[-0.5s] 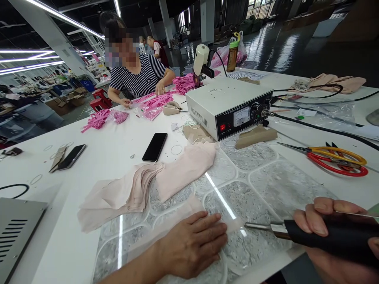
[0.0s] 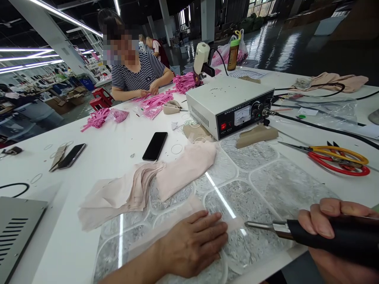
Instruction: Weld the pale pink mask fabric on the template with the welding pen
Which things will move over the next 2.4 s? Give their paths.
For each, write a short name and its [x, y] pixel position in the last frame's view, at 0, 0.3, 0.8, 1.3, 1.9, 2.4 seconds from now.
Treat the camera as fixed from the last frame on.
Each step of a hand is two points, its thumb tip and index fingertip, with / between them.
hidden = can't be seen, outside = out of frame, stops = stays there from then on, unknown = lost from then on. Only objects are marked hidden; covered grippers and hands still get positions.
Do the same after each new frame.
black welding pen with metal tip: [312, 235] [313, 233] [314, 234] [309, 232] [301, 227] [301, 227]
right hand: outside/[359, 222] outside/[354, 219] [375, 243]/[360, 222] [367, 237]/[346, 218] [359, 236]/[341, 217] [351, 226]/[334, 217]

